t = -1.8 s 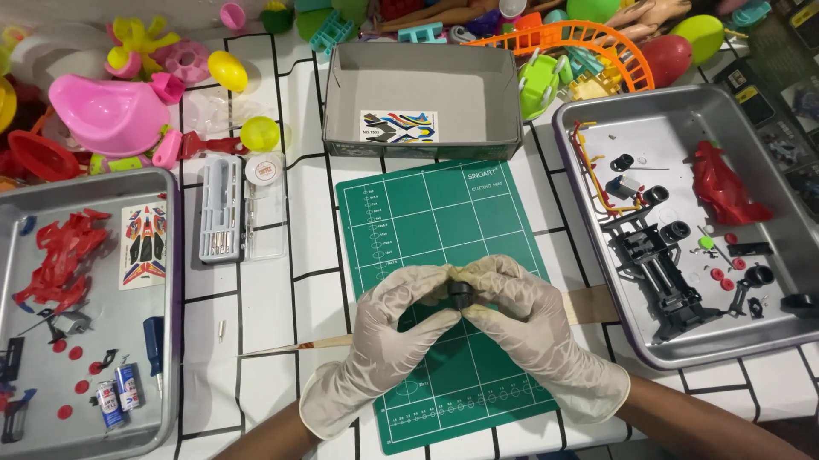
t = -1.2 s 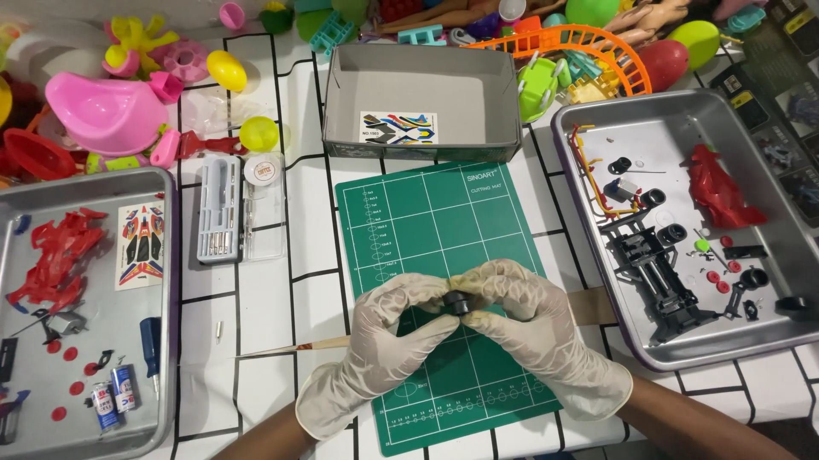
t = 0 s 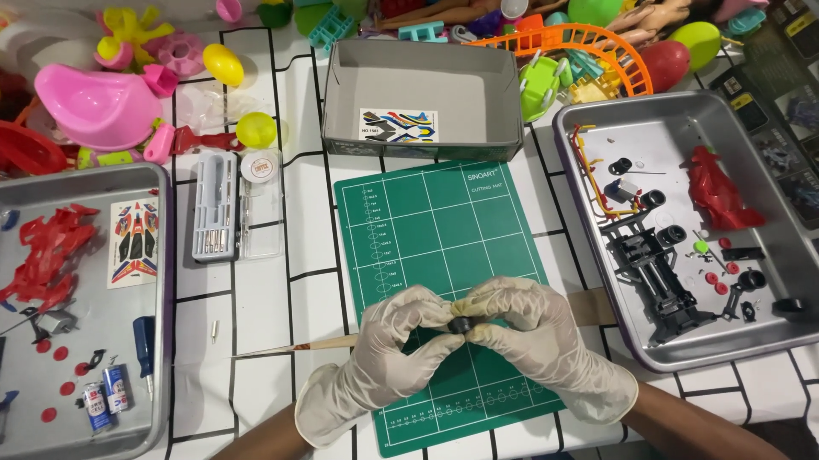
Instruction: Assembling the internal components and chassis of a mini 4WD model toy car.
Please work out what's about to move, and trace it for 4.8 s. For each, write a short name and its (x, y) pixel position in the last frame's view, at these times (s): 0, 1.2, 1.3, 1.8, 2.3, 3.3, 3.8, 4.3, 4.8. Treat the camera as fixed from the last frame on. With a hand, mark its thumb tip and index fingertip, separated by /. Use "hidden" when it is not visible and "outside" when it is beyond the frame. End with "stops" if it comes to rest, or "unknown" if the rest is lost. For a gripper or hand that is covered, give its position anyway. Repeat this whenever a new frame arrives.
black toy wheel: (461, 325) (714, 262) (708, 279) stops
black toy wheel: (619, 166) (619, 166) (619, 166) (619, 166) (619, 166) (612, 166) (660, 138) (466, 301) (448, 289)
left hand: (461, 336)/(448, 319) (480, 347)/(486, 302) (481, 345)/(488, 301) (480, 347)/(489, 305) (478, 345)/(485, 303) (475, 343)/(480, 302) (476, 344)/(479, 305) (464, 330)/(452, 277) (446, 306)/(441, 281)
right hand: (468, 338)/(468, 311) (702, 279)/(700, 248) (744, 281)/(719, 242) (766, 293)/(768, 261) (680, 208)/(657, 182) (635, 182)/(613, 156) (649, 157)/(648, 128) (471, 317)/(459, 290) (457, 310)/(457, 279)

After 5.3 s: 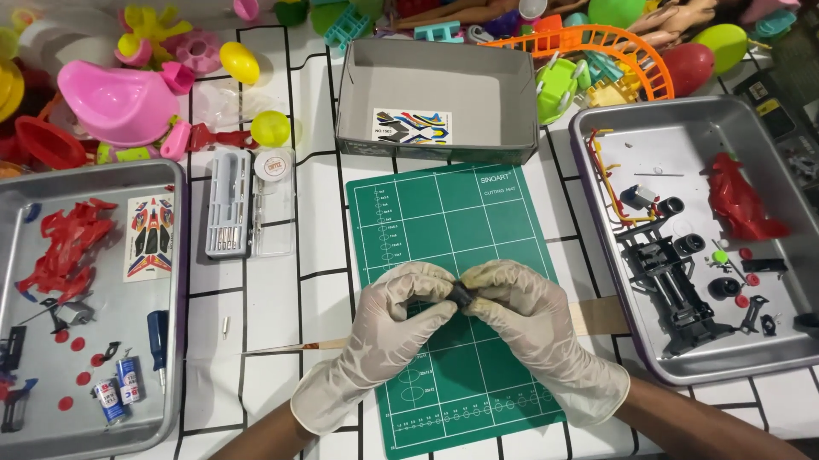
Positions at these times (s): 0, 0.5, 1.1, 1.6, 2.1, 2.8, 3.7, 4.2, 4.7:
black toy wheel: (459, 294) (459, 291) (461, 294) (460, 303) (462, 312) (456, 292) (734, 264) stops
left hand: (457, 305)/(458, 295) (454, 302)/(452, 288) (474, 326)/(459, 286) (465, 320)/(457, 293) (463, 325)/(452, 310) (456, 305)/(450, 292) (476, 335)/(478, 293) stops
right hand: (471, 308)/(472, 285) (466, 310)/(473, 287) (468, 309)/(475, 288) (471, 316)/(476, 290) (468, 326)/(470, 295) (462, 306)/(460, 280) outside/(800, 258) (811, 334)/(812, 301) (704, 208)/(684, 202)

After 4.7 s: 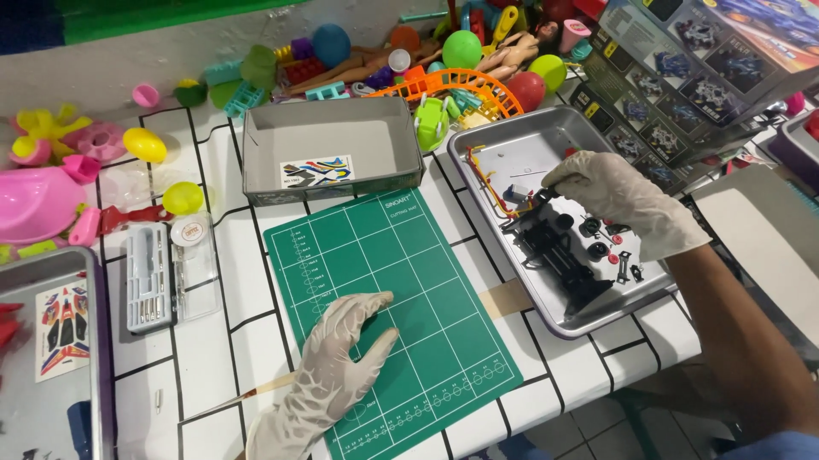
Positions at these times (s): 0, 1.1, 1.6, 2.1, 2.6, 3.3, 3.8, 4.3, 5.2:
right hand: (558, 188)/(544, 187) (552, 196)/(544, 184) (544, 197)/(540, 180) (546, 196)/(542, 182) (545, 198)/(542, 183) (545, 195)/(536, 171) (552, 192)/(535, 180) stops

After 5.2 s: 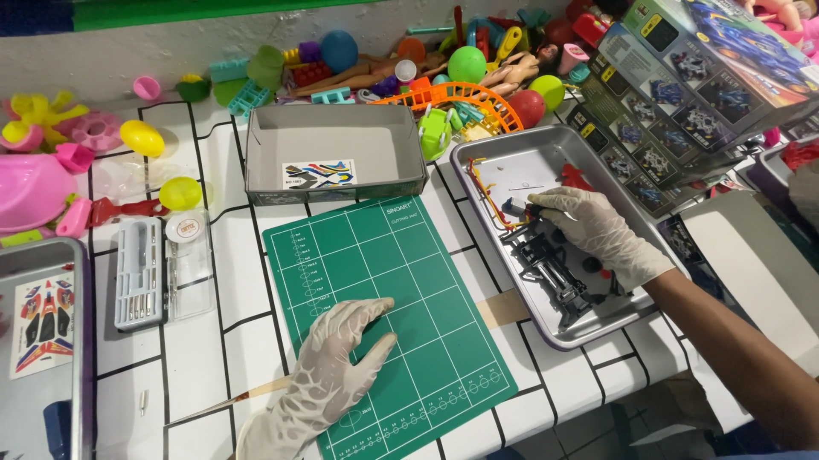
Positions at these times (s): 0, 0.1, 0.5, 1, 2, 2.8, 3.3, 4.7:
black toy wheel: (532, 208) (532, 209) (532, 210) (531, 210) (533, 212) (531, 211) (534, 210) (547, 193)
right hand: (544, 213)/(535, 196) (543, 214)/(535, 197) (552, 214)/(533, 201) (544, 215)/(531, 199) (543, 210)/(533, 201) (543, 213)/(538, 204) (545, 216)/(539, 210) (577, 305)/(575, 240)

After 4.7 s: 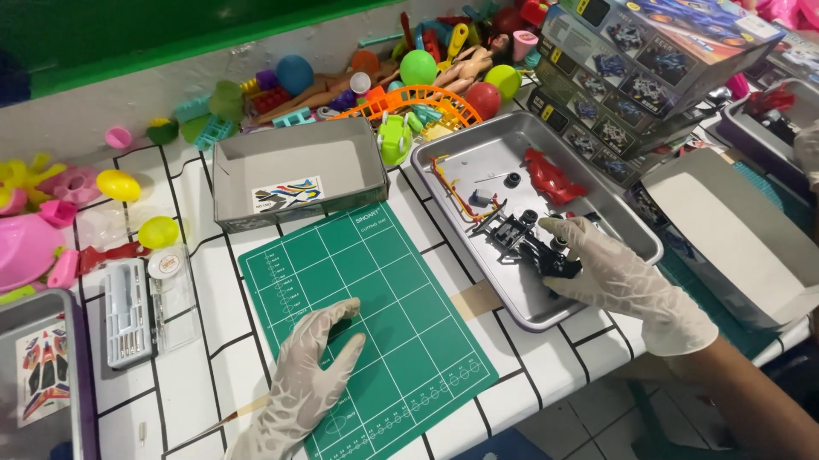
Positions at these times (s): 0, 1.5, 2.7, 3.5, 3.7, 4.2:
black toy car chassis: (529, 244) (591, 189) (540, 237) (371, 340) stops
left hand: (361, 336)/(356, 302) (359, 338)/(353, 302) (356, 336)/(351, 304) (381, 344)/(337, 289) (372, 339)/(334, 286) (366, 337)/(335, 288)
right hand: (551, 284)/(540, 221) (592, 224)/(597, 176) (538, 283)/(556, 225) (593, 266)/(590, 231) (618, 259)/(592, 233) (629, 239)/(602, 220)

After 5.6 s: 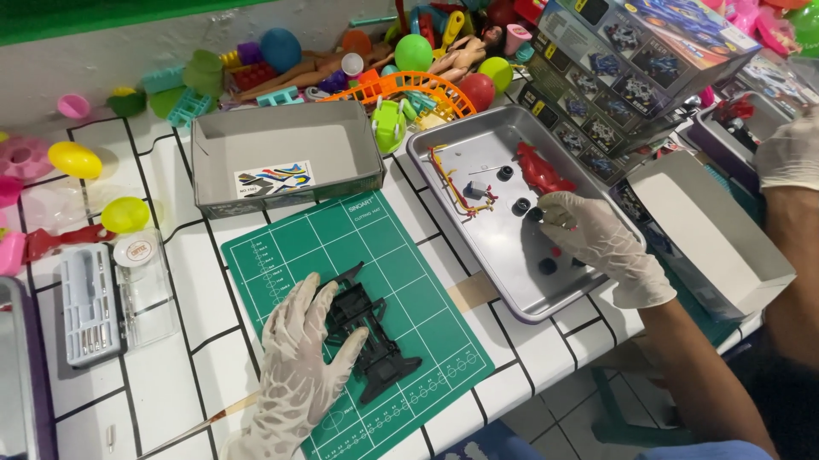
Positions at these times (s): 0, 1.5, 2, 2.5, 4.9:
black toy car chassis: (363, 332) (364, 337) (363, 337) (357, 363) hidden
left hand: (364, 330)/(333, 282) (334, 295)/(313, 267) (338, 305)/(313, 271) (345, 339)/(340, 319) (342, 315)/(336, 274)

